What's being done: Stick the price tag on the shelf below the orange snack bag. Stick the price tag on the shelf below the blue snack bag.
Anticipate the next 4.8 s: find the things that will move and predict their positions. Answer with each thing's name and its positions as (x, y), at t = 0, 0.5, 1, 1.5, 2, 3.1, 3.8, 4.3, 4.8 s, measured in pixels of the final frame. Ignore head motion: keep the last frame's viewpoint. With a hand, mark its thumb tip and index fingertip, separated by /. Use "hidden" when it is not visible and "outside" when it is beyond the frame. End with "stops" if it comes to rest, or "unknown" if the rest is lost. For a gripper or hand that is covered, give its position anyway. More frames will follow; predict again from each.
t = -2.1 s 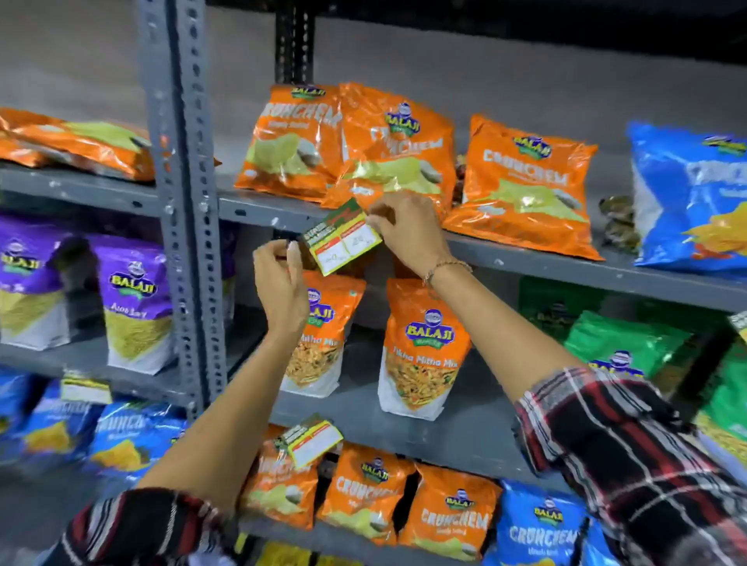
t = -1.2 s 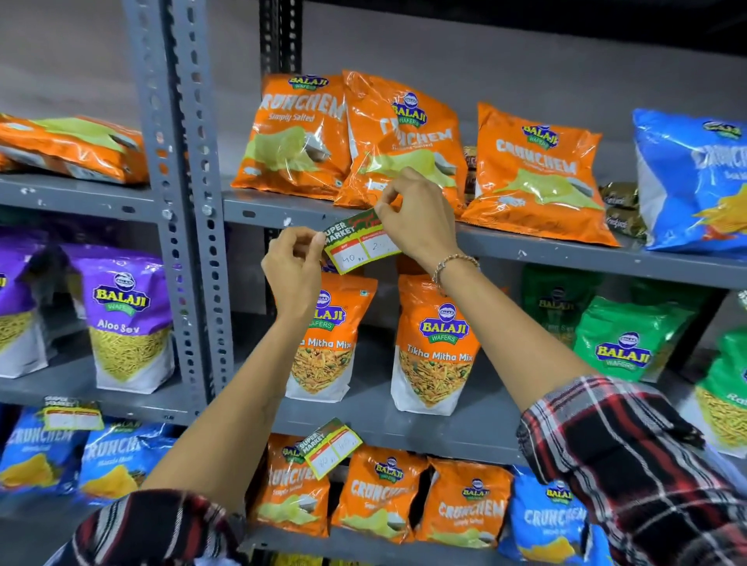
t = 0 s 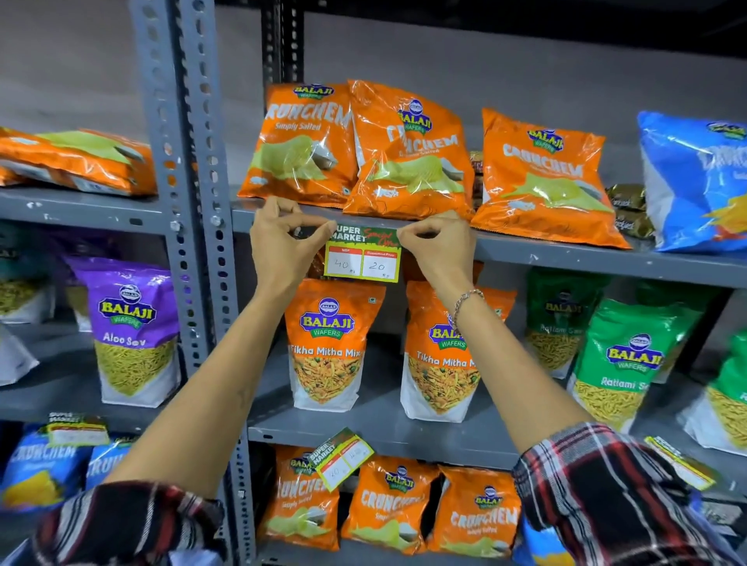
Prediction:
left hand: (333, 220)/(324, 215) (332, 223)/(324, 217) (329, 225)/(323, 223) (327, 222)/(319, 221) (330, 224)/(322, 223) (338, 225)/(337, 211) (340, 269)/(334, 216) (456, 229)/(450, 224) outside
right hand: (401, 229)/(401, 229) (401, 230)/(403, 231) (401, 228)/(402, 236) (403, 228)/(402, 239) (403, 232)/(404, 234) (411, 234)/(424, 228) (388, 246)/(411, 224) (499, 250)/(497, 249) outside

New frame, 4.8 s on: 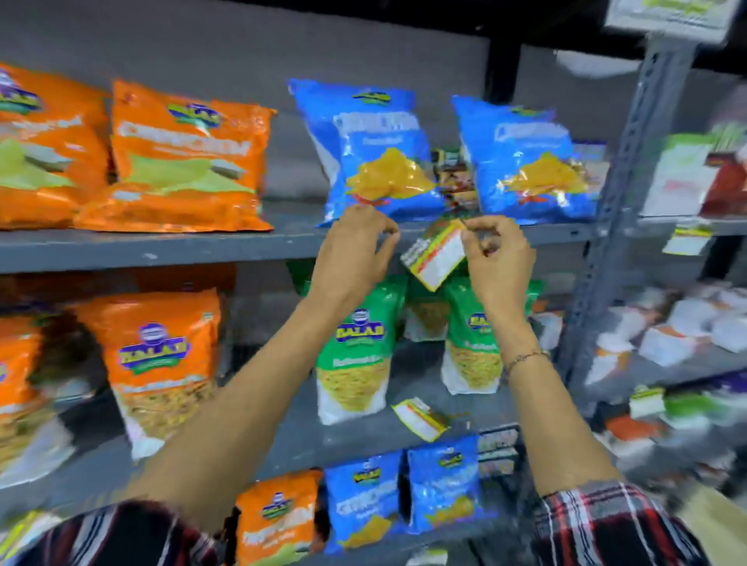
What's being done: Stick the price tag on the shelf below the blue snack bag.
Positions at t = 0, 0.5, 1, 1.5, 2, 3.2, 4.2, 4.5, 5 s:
green and yellow price tag: (437, 254) (459, 254) (462, 260) (454, 257) (446, 258) (436, 260) (436, 258) (431, 258) (430, 258)
left hand: (395, 238)/(391, 237) (411, 256)/(398, 262) (398, 247)/(396, 255) (406, 230)/(397, 233) (402, 229)/(396, 230) (436, 234)/(406, 217) (420, 227)/(404, 226) (444, 235)/(408, 224) (401, 234)/(397, 229)
right hand: (464, 235)/(466, 228) (446, 213)/(447, 205) (457, 219)/(459, 217) (466, 226)/(465, 228) (459, 229)/(460, 232) (434, 233)/(446, 241) (471, 233)/(479, 250) (449, 228)/(468, 253) (463, 230)/(481, 249)

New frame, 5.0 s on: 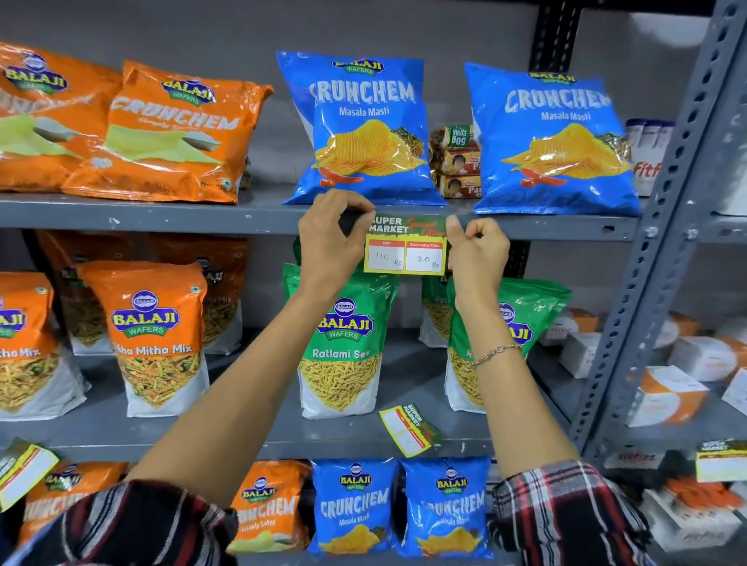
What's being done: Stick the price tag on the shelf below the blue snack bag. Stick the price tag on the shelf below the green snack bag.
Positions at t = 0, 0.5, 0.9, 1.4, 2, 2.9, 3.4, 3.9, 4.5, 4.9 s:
green and yellow price tag: (405, 244) (404, 243) (404, 261) stops
green and yellow price tag: (410, 429) (410, 429) (410, 429) (413, 429) (412, 431) (407, 467) (409, 466) (408, 461) stops
left hand: (370, 214)/(366, 208) (373, 261)/(365, 218) (389, 321)/(388, 318) (391, 409)/(397, 399) (410, 396)/(410, 397) (383, 445)/(376, 448) (379, 447)/(379, 449) (381, 442)/(379, 446) stops
right hand: (451, 215)/(467, 238) (433, 249)/(446, 274) (430, 347)/(442, 364) (446, 427)/(460, 464) (439, 433)/(435, 443) (436, 447)/(435, 449) (449, 458)/(441, 457) (441, 446)/(442, 453) stops

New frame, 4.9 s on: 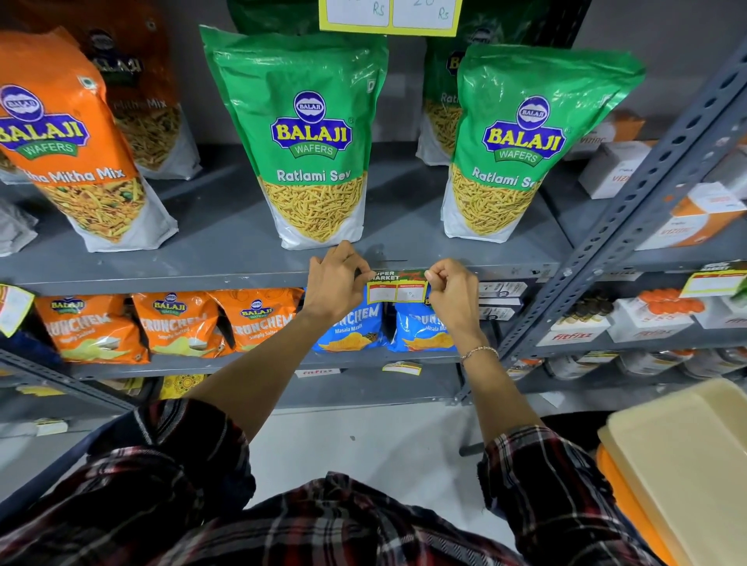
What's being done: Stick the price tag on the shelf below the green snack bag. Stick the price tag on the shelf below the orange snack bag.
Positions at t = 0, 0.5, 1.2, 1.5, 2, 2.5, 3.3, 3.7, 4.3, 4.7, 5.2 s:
green and yellow price tag: (12, 309) (12, 309) (12, 309) (12, 309) (18, 293) (34, 299) (22, 299) (25, 298) (32, 302) (31, 300) (26, 305)
left hand: (370, 272)/(365, 275) (398, 276)/(367, 254) (354, 273)/(344, 261) (265, 290)/(259, 293) outside outside outside outside outside outside outside
right hand: (433, 274)/(434, 281) (399, 269)/(443, 263) (423, 267)/(444, 275) (296, 288)/(309, 293) (46, 313)/(55, 313) outside outside (0, 291)/outside (11, 296)/(9, 302) (6, 291)/(8, 296) outside/(21, 275)

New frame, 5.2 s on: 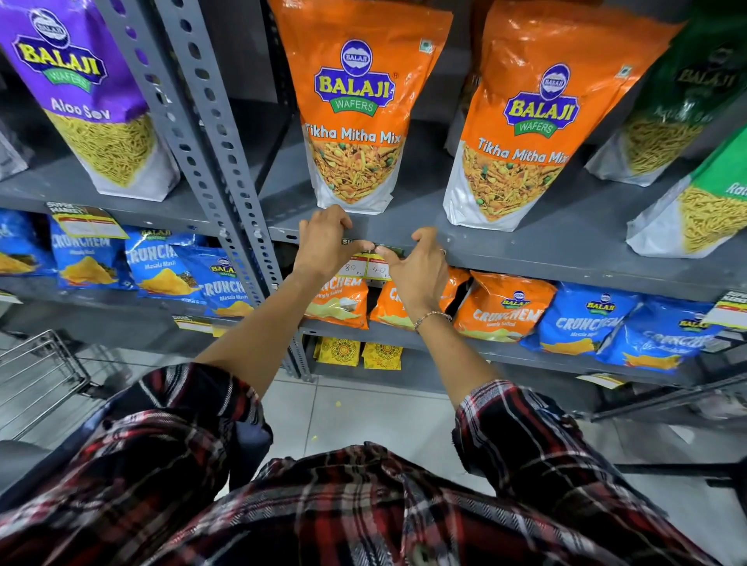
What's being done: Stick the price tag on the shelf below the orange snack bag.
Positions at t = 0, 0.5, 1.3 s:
left hand: (372, 243)/(347, 227) (348, 245)/(338, 237) (347, 244)/(339, 236)
right hand: (379, 246)/(416, 238) (391, 243)/(422, 239) (396, 248)/(420, 244)

